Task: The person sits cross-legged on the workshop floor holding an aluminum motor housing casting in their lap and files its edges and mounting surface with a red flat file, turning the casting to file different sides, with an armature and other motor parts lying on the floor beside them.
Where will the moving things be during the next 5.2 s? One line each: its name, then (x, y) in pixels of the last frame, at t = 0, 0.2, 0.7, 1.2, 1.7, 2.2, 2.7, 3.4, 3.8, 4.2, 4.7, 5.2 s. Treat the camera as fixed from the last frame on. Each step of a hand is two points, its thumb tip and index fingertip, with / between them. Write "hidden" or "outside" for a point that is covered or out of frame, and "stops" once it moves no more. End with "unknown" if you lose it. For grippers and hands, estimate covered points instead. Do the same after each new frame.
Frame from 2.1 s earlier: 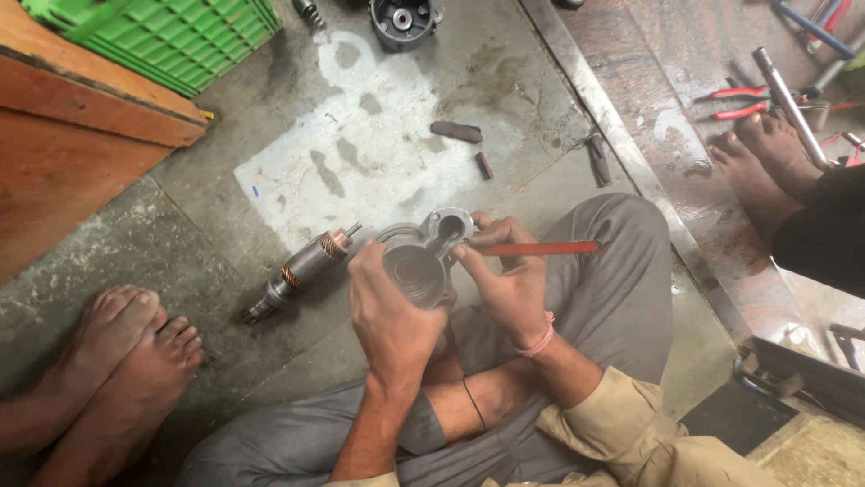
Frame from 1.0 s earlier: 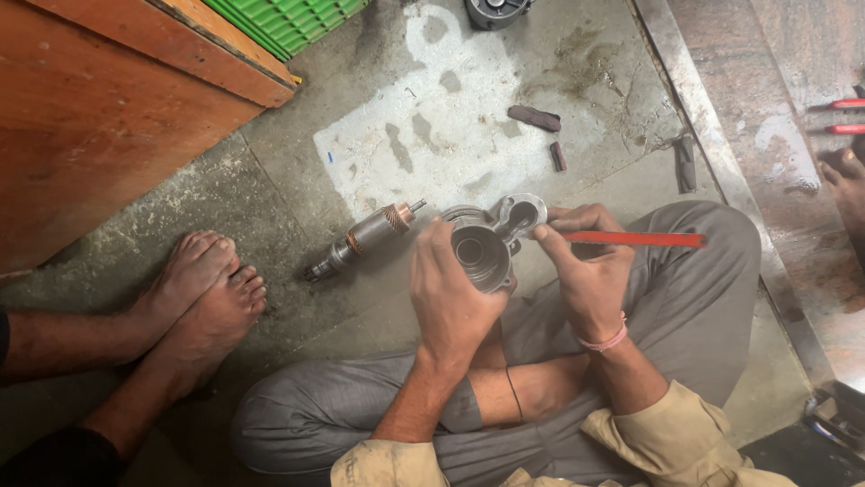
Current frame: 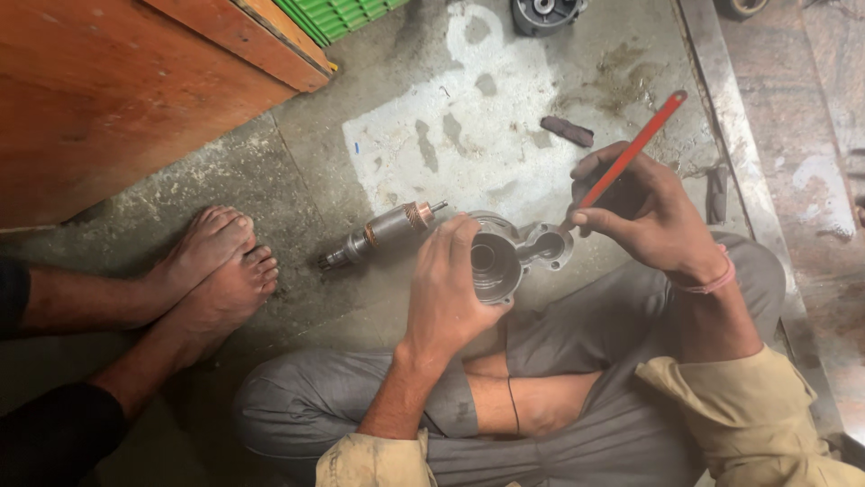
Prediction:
red flat file: (624, 160) (629, 157) (576, 154) (579, 160) (558, 164) (557, 176) (555, 175) (571, 173) (570, 173) (573, 172) (563, 172) (550, 186)
left hand: (507, 291)/(477, 221) (507, 291)/(478, 219) (507, 290)/(477, 220) (511, 295)/(484, 224) (509, 297)/(487, 225) (509, 297)/(492, 228) stops
right hand: (578, 217)/(581, 180) (576, 211)/(573, 166) (561, 214)/(553, 167) (563, 215)/(556, 190) (558, 220)/(548, 192) (563, 230)/(549, 204) (561, 233)/(548, 206) (567, 226)/(562, 200) (562, 227)/(560, 202) (565, 228)/(564, 206) (561, 228)/(557, 207) (566, 238)/(554, 204)

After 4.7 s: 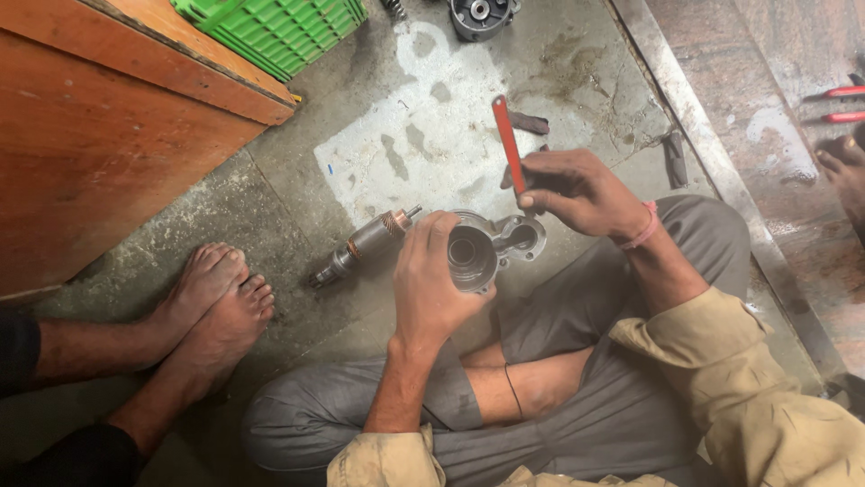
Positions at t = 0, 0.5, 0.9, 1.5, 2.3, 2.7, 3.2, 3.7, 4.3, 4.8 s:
red flat file: (512, 153) (504, 168) (506, 163) (504, 166) (516, 153) (515, 153) (530, 158) (531, 153) (531, 144) (523, 156)
right hand: (520, 204)/(514, 186) (527, 213)/(512, 184) (521, 211)/(511, 193) (524, 212)/(512, 185) (524, 208)/(517, 184) (526, 206)/(522, 185) (531, 211)/(521, 186) (532, 209)/(525, 185) (533, 199)/(525, 172) (529, 207)/(518, 185)

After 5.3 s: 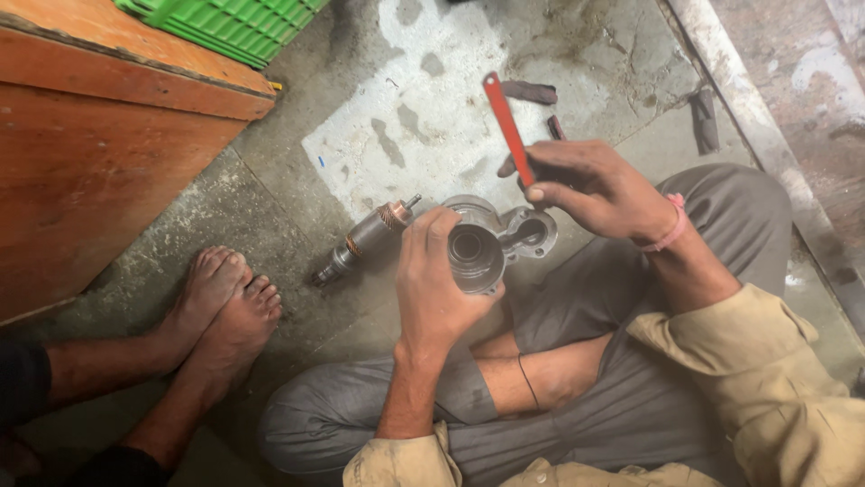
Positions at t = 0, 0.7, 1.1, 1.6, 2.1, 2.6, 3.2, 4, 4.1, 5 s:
red flat file: (512, 137) (501, 160) (521, 128) (509, 134) (499, 142) (509, 147) (503, 158) (497, 161) (494, 165) (507, 152)
right hand: (529, 197)/(516, 171) (529, 201)/(514, 174) (532, 191)/(511, 156) (522, 196)/(503, 163) (518, 198)/(501, 169) (522, 203)/(508, 178) (522, 208)/(508, 186) (522, 211)/(510, 189) (523, 211)/(513, 191) (523, 206)/(510, 181)

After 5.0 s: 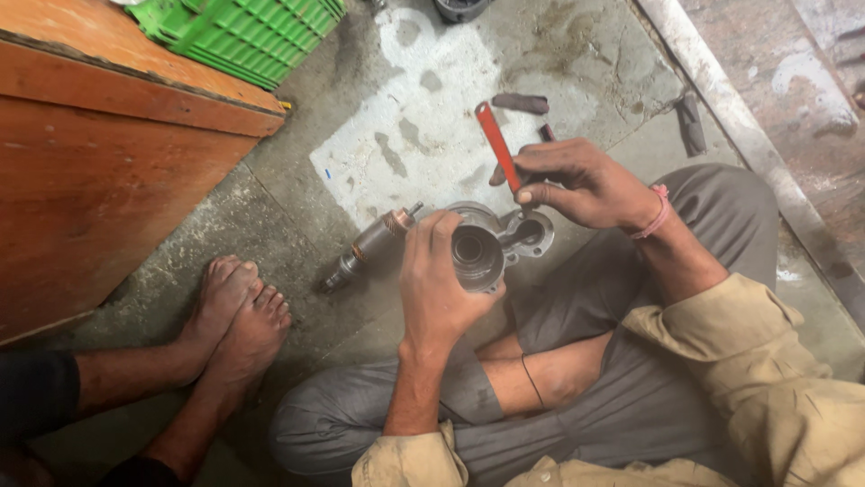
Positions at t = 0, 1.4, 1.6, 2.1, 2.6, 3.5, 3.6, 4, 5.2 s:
red flat file: (501, 154) (507, 153) (535, 135) (528, 129) (517, 159) (585, 156) (583, 147) (579, 142) (561, 165)
right hand: (518, 203)/(506, 181) (517, 200)/(514, 183) (534, 195)/(518, 171) (526, 192)/(508, 170) (533, 207)/(512, 187) (557, 209)/(558, 185) (557, 205)/(560, 181) (554, 202)/(557, 180) (553, 213)/(554, 190)

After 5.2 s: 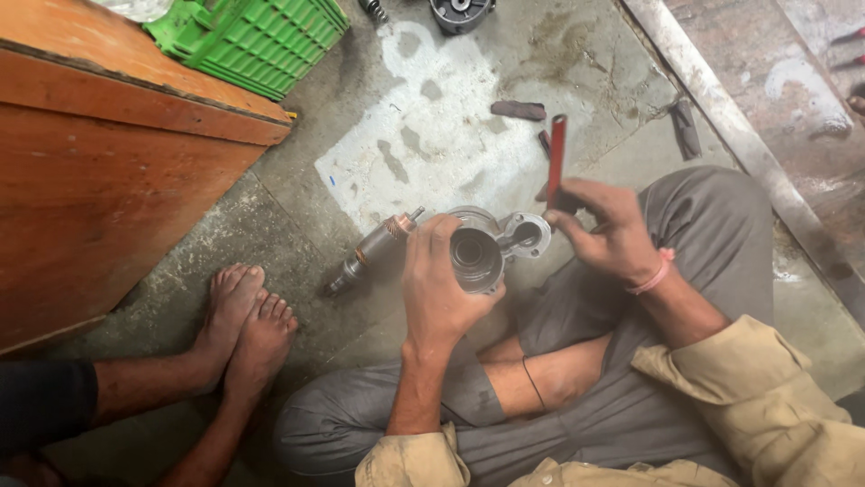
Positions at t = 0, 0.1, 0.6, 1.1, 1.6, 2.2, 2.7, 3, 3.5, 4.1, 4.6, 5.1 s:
red flat file: (556, 166) (573, 150) (576, 149) (574, 159) (575, 159) (586, 156) (589, 150) (580, 148) (584, 160) (588, 162) (590, 154) (586, 165)

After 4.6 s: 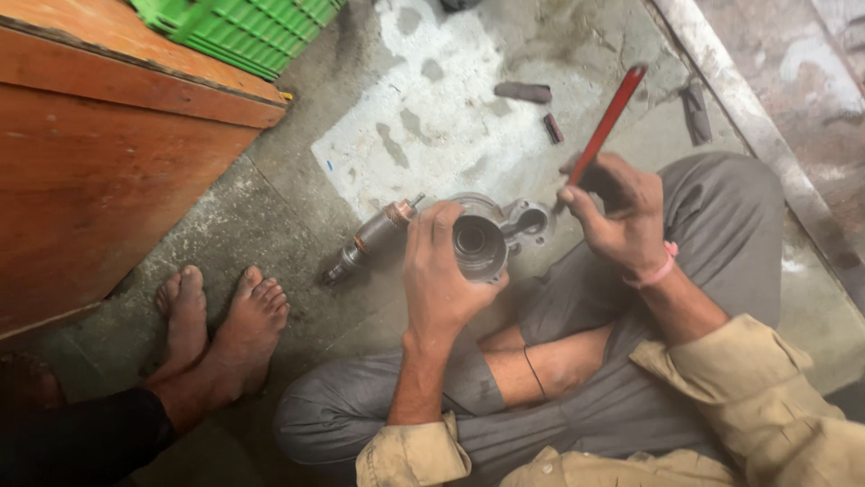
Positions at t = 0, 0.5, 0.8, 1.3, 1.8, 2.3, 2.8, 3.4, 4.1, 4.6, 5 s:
red flat file: (599, 137) (595, 148) (607, 141) (609, 168) (620, 172) (623, 161) (612, 174) (632, 163) (616, 182) (614, 190) (627, 175)
right hand: (561, 192)/(568, 172) (563, 201)/(567, 181) (567, 193)/(574, 177) (566, 210)/(573, 194) (569, 211)/(577, 204) (567, 207)/(578, 198) (566, 212)/(574, 201) (573, 208)/(579, 199) (568, 214)/(577, 204) (566, 219)/(578, 206) (572, 213)/(583, 202)

